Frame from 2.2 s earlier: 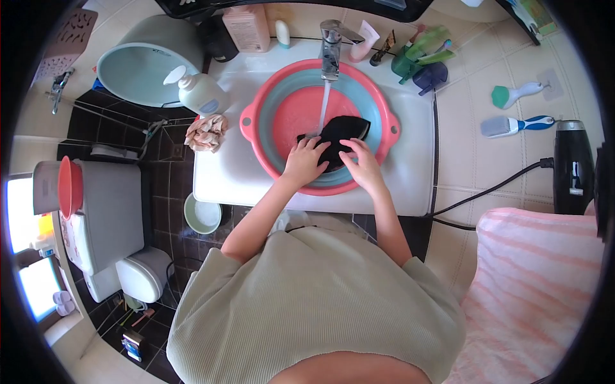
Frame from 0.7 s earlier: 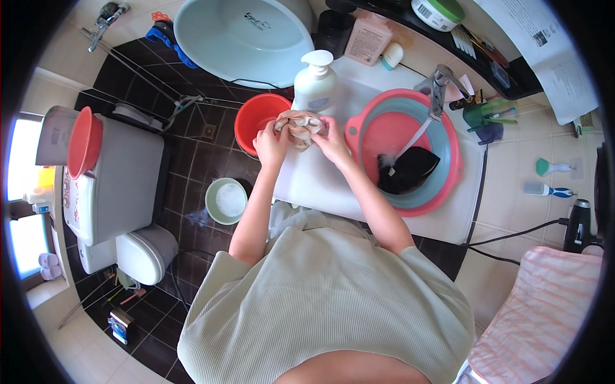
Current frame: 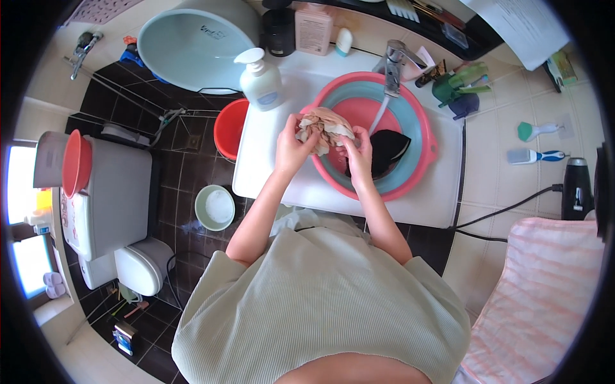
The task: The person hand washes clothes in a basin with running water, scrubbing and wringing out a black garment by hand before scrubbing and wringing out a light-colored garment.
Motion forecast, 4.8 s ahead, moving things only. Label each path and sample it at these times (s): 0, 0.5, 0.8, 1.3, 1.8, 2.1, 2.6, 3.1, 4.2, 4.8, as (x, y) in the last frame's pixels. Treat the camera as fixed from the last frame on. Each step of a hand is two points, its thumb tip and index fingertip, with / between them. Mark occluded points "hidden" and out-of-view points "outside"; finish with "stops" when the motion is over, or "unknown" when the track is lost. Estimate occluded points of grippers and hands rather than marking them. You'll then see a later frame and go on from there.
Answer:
light peach garment: (324, 129) (360, 137) (349, 134) (341, 134) (362, 153) (377, 149) (366, 136) (336, 143) (366, 142) (339, 137)
left hand: (317, 132)/(306, 119) (333, 140)/(331, 123) (336, 144)/(339, 123) (331, 149)/(332, 134) (343, 157)/(342, 139) (356, 147)/(357, 142) (347, 119)/(339, 111) (333, 159)/(336, 140) (344, 148)/(347, 138) (338, 153)/(341, 145)
right hand: (343, 137)/(349, 130) (379, 143)/(382, 132) (364, 157)/(366, 142) (342, 161)/(345, 148) (380, 156)/(378, 152) (402, 150)/(395, 147) (398, 136)/(397, 137) (348, 148)/(350, 143) (376, 133)/(377, 124) (352, 158)/(351, 151)

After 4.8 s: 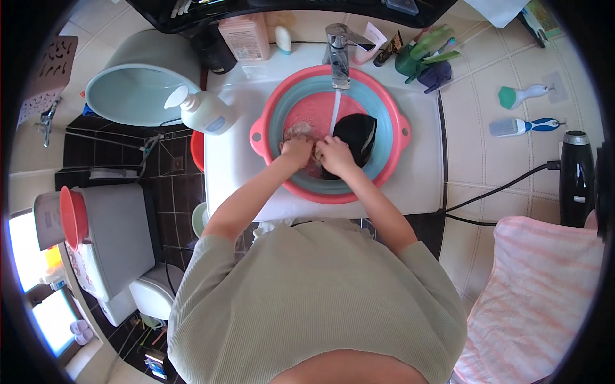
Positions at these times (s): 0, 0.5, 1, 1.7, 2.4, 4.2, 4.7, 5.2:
black bra with cream lining: (355, 137) (355, 137) (355, 137) (355, 137) (355, 137) (337, 162) (328, 152) (339, 154)
light peach garment: (304, 138) (319, 151) (315, 130) (308, 131) (320, 125) (327, 117) stops
left hand: (307, 155)/(309, 145) (309, 145)/(304, 133) (311, 123)/(309, 118) (305, 129)/(298, 124) (301, 113)/(303, 106) (329, 161)/(328, 149) (308, 150)/(311, 142) (313, 145)/(314, 127)
right hand: (322, 156)/(319, 150) (317, 149)/(325, 144) (328, 124)/(327, 117) (307, 134)/(313, 128) (345, 121)/(350, 119) (344, 158)/(354, 135) (344, 144)/(340, 147) (348, 153)/(348, 140)

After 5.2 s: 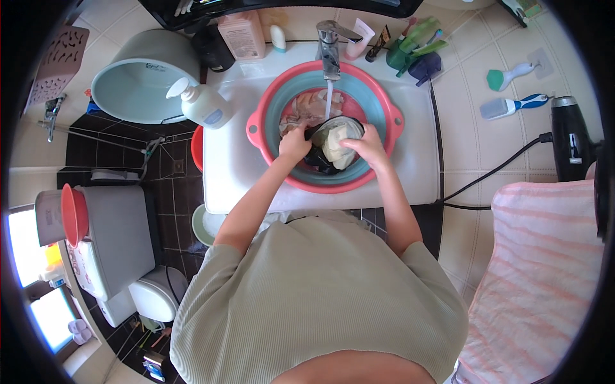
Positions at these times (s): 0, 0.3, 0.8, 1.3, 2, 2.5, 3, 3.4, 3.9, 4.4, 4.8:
black bra with cream lining: (332, 144) (335, 137) (329, 151) (325, 147) (328, 143) (326, 142) (321, 144) (322, 147) (324, 159) (323, 145) (325, 151)
left hand: (309, 139)/(309, 121) (292, 125)/(300, 110) (310, 168)/(312, 137) (308, 138)/(308, 128) (320, 119)/(316, 124) (316, 145)/(320, 125) (306, 148)/(317, 126) (319, 131)/(319, 124) (323, 121)/(321, 129) (315, 148)/(315, 124) (312, 145)/(312, 128)
right hand: (341, 143)/(341, 131) (371, 130)/(368, 119) (344, 161)/(332, 141) (335, 143)/(332, 132) (319, 130)/(324, 129) (339, 150)/(336, 133) (335, 150)/(329, 130) (325, 139)/(328, 126) (326, 127)/(328, 131) (334, 154)/(337, 131) (338, 141)/(337, 126)

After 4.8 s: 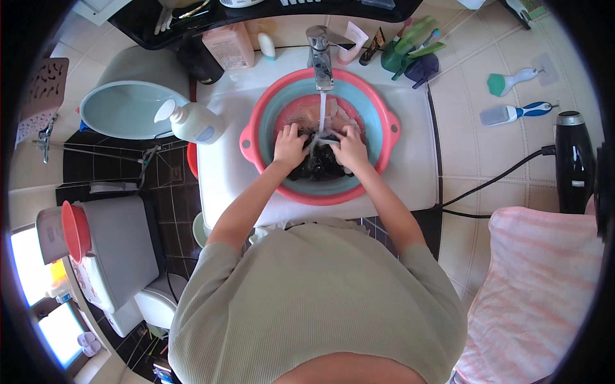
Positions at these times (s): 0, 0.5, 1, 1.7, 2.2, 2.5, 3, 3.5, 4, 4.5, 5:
black bra with cream lining: (320, 158) (312, 147) (312, 134) (319, 161) (320, 154) (317, 151) (310, 153) (309, 160) (310, 151) (316, 149) (314, 157)
left hand: (306, 153)/(305, 136) (294, 133)/(291, 122) (295, 129)/(303, 114) (318, 174)/(318, 133) (314, 164)/(313, 134) (311, 161)/(308, 129) (309, 155)/(307, 141) (299, 170)/(300, 137) (304, 161)/(304, 127) (310, 151)/(307, 141) (302, 166)/(297, 141)
right hand: (332, 148)/(330, 132) (319, 172)/(317, 148) (309, 157)/(330, 112) (324, 170)/(320, 140) (320, 159)/(322, 135) (317, 154)/(318, 129) (308, 154)/(311, 137) (320, 163)/(314, 140) (314, 155)/(314, 129) (313, 150)/(314, 133) (315, 164)/(300, 139)

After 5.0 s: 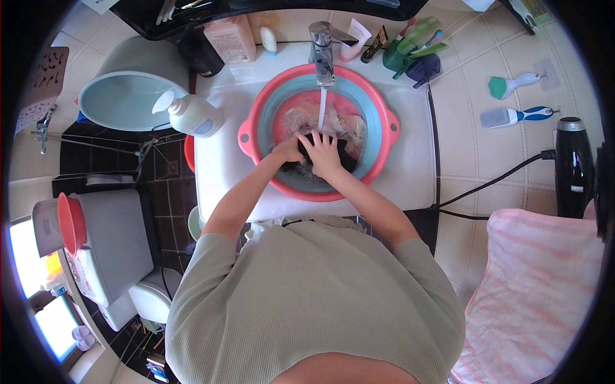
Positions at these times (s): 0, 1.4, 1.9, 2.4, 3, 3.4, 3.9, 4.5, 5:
black bra with cream lining: (315, 154) (314, 148) (307, 155) (313, 145) (313, 148) (309, 157) (312, 152) (321, 138) (330, 145)
left hand: (303, 162)/(299, 137) (304, 152)/(304, 138) (297, 156)/(295, 134) (305, 154)/(301, 135) (302, 148)/(305, 129) (296, 159)/(298, 135) (304, 153)/(305, 131) (308, 138)/(321, 114) (324, 105)/(329, 88)
right hand: (315, 160)/(302, 134) (316, 155)/(313, 127) (319, 151)/(309, 128) (317, 145)/(316, 122) (317, 153)/(318, 130) (320, 154)/(314, 133) (315, 153)/(315, 138) (320, 146)/(331, 115) (352, 96)/(354, 80)

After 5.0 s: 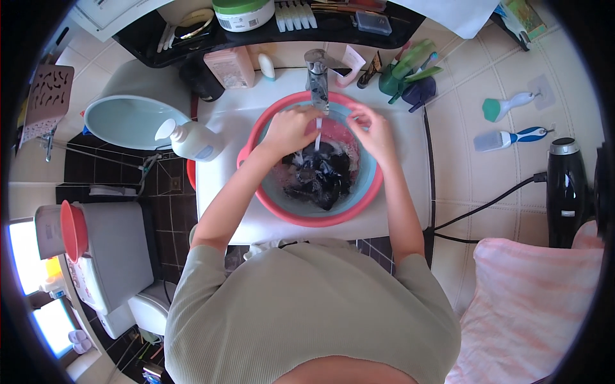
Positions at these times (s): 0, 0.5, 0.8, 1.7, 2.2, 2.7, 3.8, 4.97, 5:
left hand: (316, 133)/(321, 117) (330, 107)/(340, 76) (324, 113)/(334, 82) (292, 150)/(288, 150) (306, 159)/(303, 156) (300, 163)/(288, 149) (304, 174)/(289, 167) (332, 180)/(311, 137) (333, 183)/(316, 139)
right hand: (344, 124)/(346, 107) (348, 94)/(349, 73) (350, 110)/(351, 92) (336, 143)/(333, 149) (325, 158)/(326, 159) (335, 159)/(340, 149) (336, 159)/(348, 149) (323, 145)/(332, 138) (322, 145)/(331, 138)

